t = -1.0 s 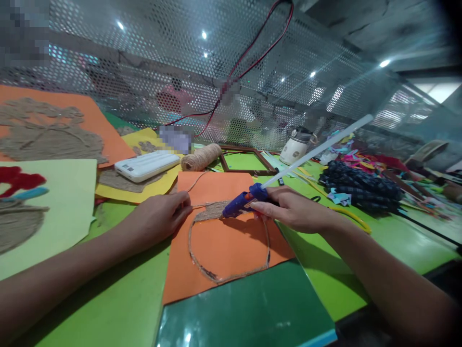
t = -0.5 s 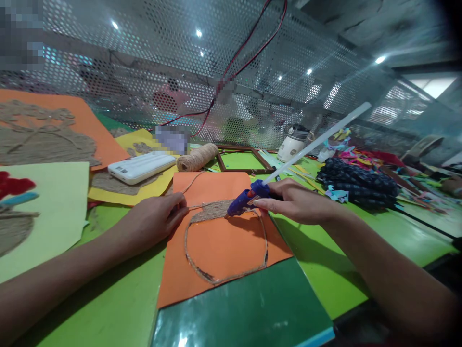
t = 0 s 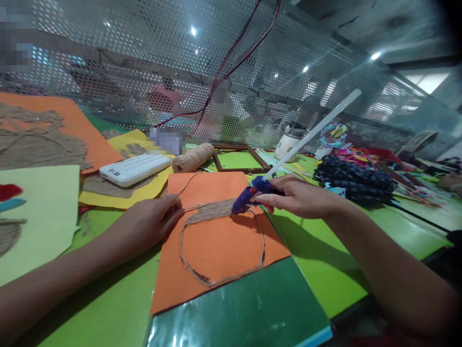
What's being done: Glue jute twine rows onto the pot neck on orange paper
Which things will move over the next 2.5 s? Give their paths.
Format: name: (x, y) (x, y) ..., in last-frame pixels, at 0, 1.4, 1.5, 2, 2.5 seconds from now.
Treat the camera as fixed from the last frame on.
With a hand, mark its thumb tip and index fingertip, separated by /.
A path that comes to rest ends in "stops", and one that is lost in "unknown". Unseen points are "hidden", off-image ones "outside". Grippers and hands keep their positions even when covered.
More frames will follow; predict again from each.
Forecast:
blue hot glue gun with glue stick: (256, 187) (256, 186) (258, 184) (265, 182) (270, 183)
right hand: (252, 199)/(268, 209) (251, 197)/(267, 210) (253, 195)/(271, 210) (260, 193)/(278, 208) (265, 196)/(282, 209)

